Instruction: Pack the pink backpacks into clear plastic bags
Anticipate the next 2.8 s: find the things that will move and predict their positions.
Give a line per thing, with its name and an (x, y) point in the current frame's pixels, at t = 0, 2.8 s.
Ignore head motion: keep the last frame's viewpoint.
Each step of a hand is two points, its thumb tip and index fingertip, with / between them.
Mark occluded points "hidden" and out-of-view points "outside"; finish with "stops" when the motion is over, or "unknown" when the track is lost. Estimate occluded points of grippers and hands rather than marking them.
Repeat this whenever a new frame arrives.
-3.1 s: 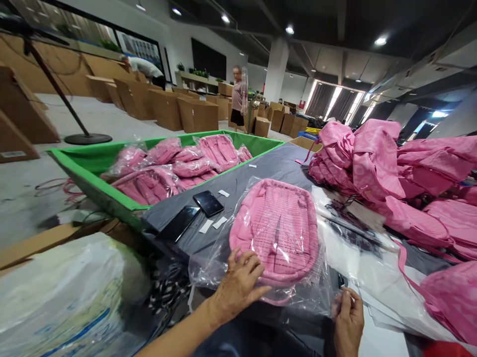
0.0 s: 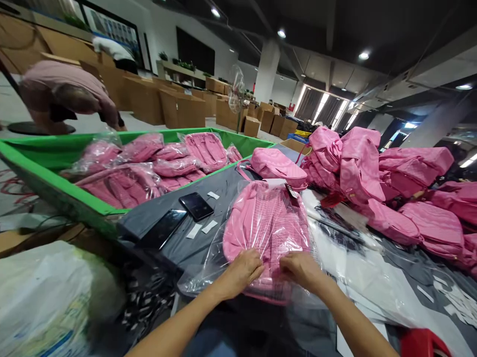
left hand: (265, 267)/(256, 277) (233, 263)/(226, 263)
right hand: (282, 277)/(283, 278) (270, 285)/(276, 293)

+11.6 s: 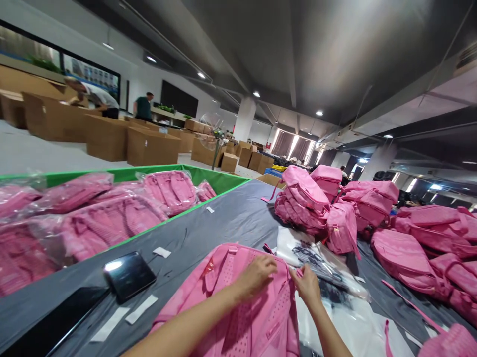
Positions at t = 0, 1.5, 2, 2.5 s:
pink backpack with mesh straps: (235, 309) (231, 307) (230, 293) (223, 324)
left hand: (266, 275)/(275, 271) (226, 304)/(227, 296) (242, 265)/(244, 257) (227, 296)/(236, 285)
right hand: (293, 264)/(299, 271) (260, 274)/(266, 255) (262, 278)/(267, 262) (262, 308)/(260, 297)

